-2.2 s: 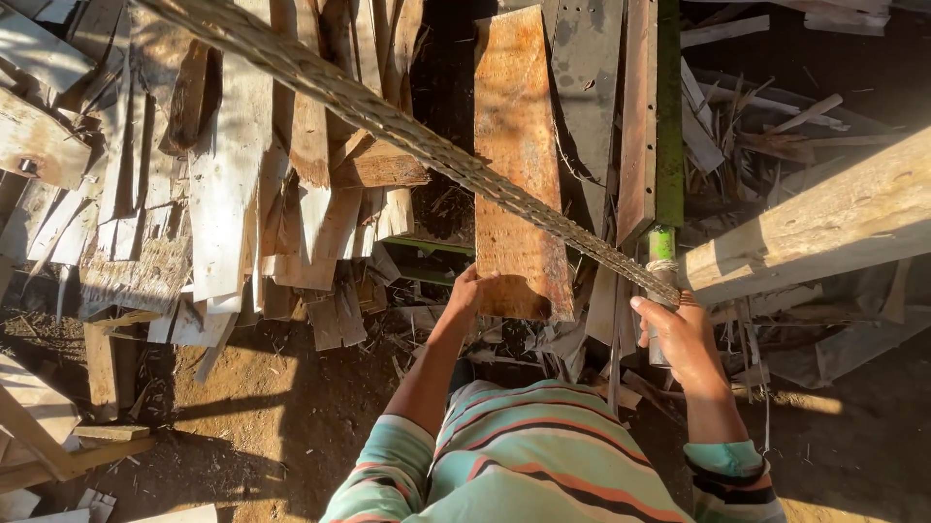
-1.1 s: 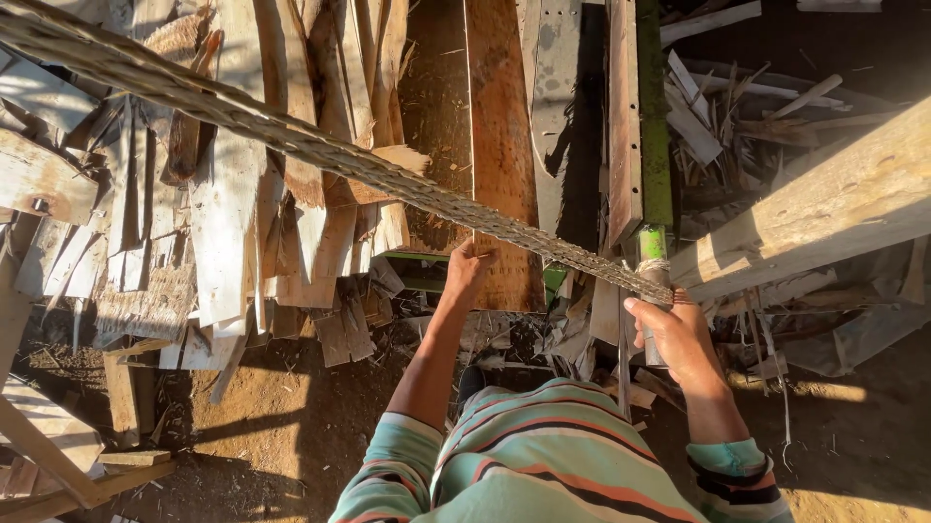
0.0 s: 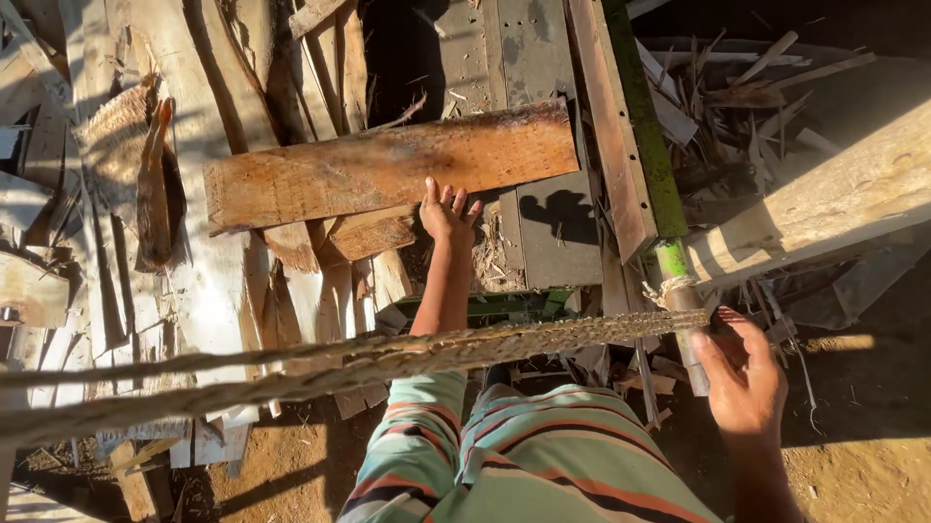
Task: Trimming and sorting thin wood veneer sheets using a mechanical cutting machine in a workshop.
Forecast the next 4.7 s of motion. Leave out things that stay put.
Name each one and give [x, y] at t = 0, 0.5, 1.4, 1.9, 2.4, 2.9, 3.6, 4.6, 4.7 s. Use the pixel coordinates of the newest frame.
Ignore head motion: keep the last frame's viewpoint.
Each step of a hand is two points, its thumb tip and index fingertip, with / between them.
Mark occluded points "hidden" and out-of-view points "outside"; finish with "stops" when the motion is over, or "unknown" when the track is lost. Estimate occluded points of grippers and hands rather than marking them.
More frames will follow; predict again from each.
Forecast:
long rectangular veneer sheet: [393, 167] [393, 166] [393, 211] [378, 197] [389, 176] [385, 175] [385, 210] [16, 377] outside
green cutter blade lever: [633, 145] [633, 145] [630, 132] [615, 141] [608, 133] [595, 162] [627, 129] hidden hidden
left hand: [426, 181]/[437, 185] [446, 192]/[444, 155] [450, 191]/[454, 198] [455, 200]/[458, 204] [460, 195]/[461, 198] [460, 196]/[459, 200] [449, 236]/[445, 231] [27, 479]/[46, 446] outside
right hand: [701, 340]/[718, 317] [622, 353]/[616, 348] [714, 301]/[689, 281] [638, 318]/[648, 293] [642, 313]/[656, 290] [615, 334]/[636, 309] [669, 318]/[674, 307] [191, 388]/[207, 348] [62, 448]/[87, 398]

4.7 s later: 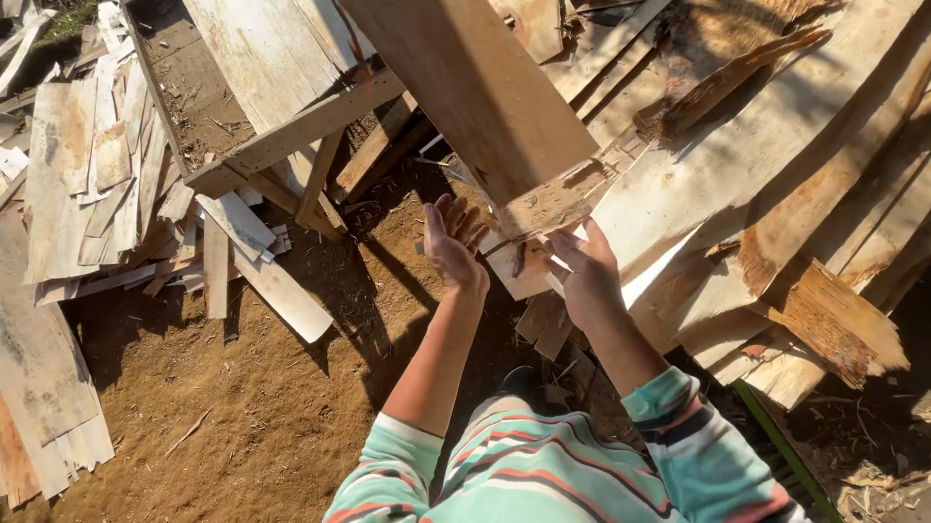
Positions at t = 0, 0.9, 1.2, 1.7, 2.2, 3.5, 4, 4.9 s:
long rectangular veneer sheet: [465, 73] outside outside outside outside hidden hidden hidden
rough brown veneer piece: [720, 65] [720, 65] [720, 65] [737, 86] [703, 9] outside outside outside
left hand: [433, 215]/[457, 199] [617, 271]/[591, 230] [645, 226]/[621, 181] [691, 141]/[685, 113] [637, 65]/[643, 80] outside outside outside
right hand: [559, 250]/[580, 228] [620, 361]/[613, 343] [633, 345]/[627, 335] [640, 346]/[633, 339] [673, 322]/[659, 303] outside outside outside

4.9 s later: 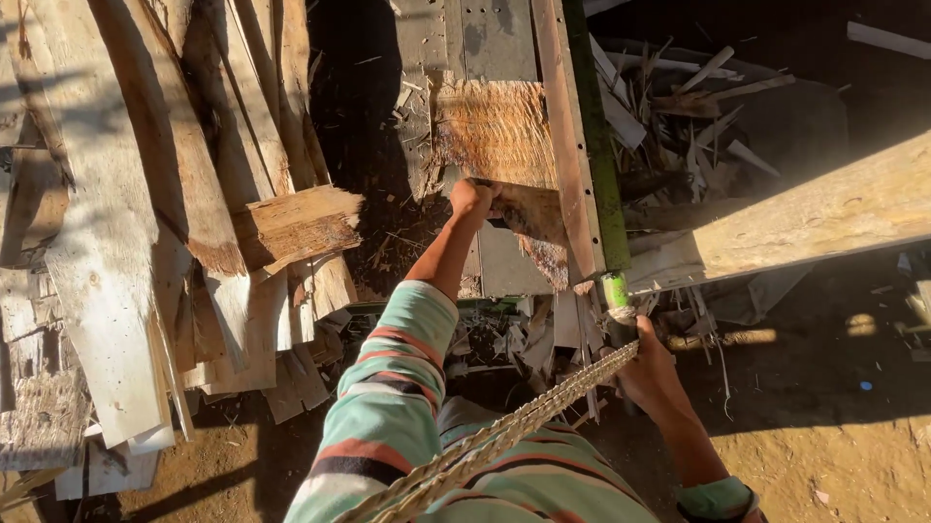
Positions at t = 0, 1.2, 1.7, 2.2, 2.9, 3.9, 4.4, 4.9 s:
green cutter blade lever: [585, 160] [575, 150] [591, 165] [614, 170] [597, 165] [579, 153] [571, 145] [562, 147]
rough brown veneer piece: [503, 157] [462, 142] [452, 161] [443, 116] [505, 160] [529, 148] stops
left hand: [499, 182]/[489, 185] [468, 185]/[462, 186] [508, 234]/[457, 195] [447, 198]/[439, 191] [476, 219]/[465, 187] [500, 182]/[508, 153] [503, 182]/[507, 158] [509, 165]/[511, 163]
right hand: [605, 346]/[620, 317] [594, 339]/[601, 315] [595, 352]/[615, 337] [603, 358]/[615, 345] [610, 353]/[621, 321] [594, 333]/[612, 297] [593, 337]/[616, 299] [579, 337]/[596, 311]

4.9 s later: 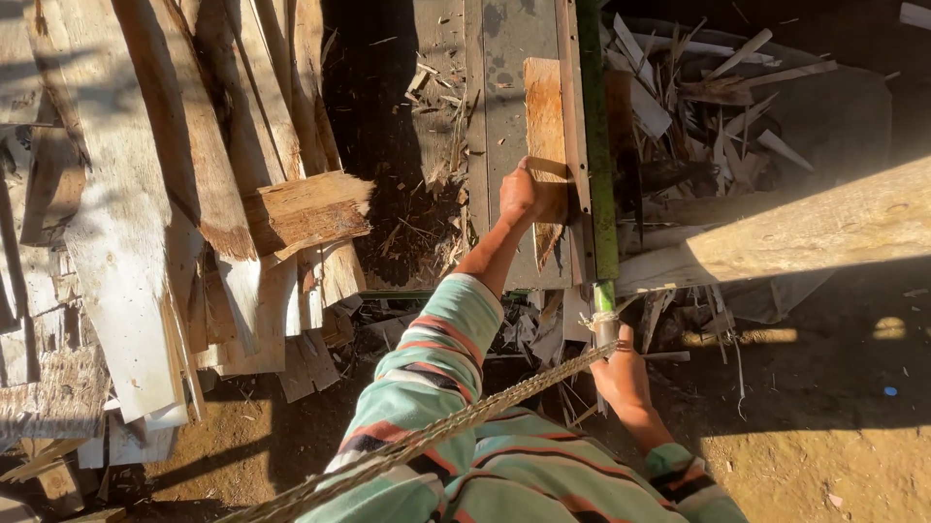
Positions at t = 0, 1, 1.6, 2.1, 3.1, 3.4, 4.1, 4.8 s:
green cutter blade lever: [588, 160] [609, 162] [633, 163] [599, 176] [633, 193] [629, 190] [557, 158] [557, 158]
rough brown veneer piece: [545, 148] [479, 185] [496, 191] [475, 200] hidden hidden hidden hidden
pale veneer piece with pointed tip: hidden hidden hidden hidden [626, 306] [626, 306] [626, 306] [629, 264]
left hand: [528, 169]/[529, 166] [469, 191]/[470, 198] [499, 199]/[495, 204] [491, 210]/[487, 210] [378, 354]/[387, 359] [500, 397]/[499, 395] [501, 417]/[503, 417] [502, 410]/[505, 409]
right hand: [597, 352]/[615, 326] [634, 368]/[647, 338] [651, 366]/[669, 335] [607, 363]/[621, 346] [641, 387]/[652, 372] [659, 424]/[663, 364] [579, 352]/[590, 335] [649, 282]/[648, 279]

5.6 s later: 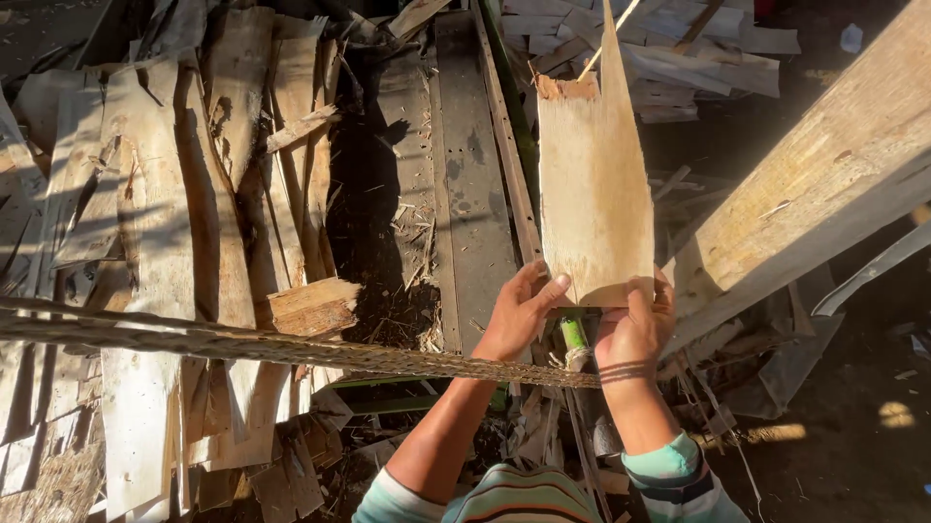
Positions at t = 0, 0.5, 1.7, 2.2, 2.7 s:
green cutter blade lever: [519, 182] [519, 182] [505, 203] [477, 183] [502, 216]
pale veneer piece with pointed tip: [594, 189] [430, 205] [473, 276] [480, 264] [459, 264]
thin veneer strip: [611, 36] [548, 73] [377, 166] stops
left hand: [554, 278]/[547, 265] [372, 272]/[366, 252] [417, 262]/[415, 252] [424, 248]/[422, 236] [415, 258]/[413, 249]
right hand: [636, 279]/[650, 266] [608, 298]/[614, 283] [584, 409]/[607, 345] [586, 394]/[610, 343] [564, 413]/[582, 390]

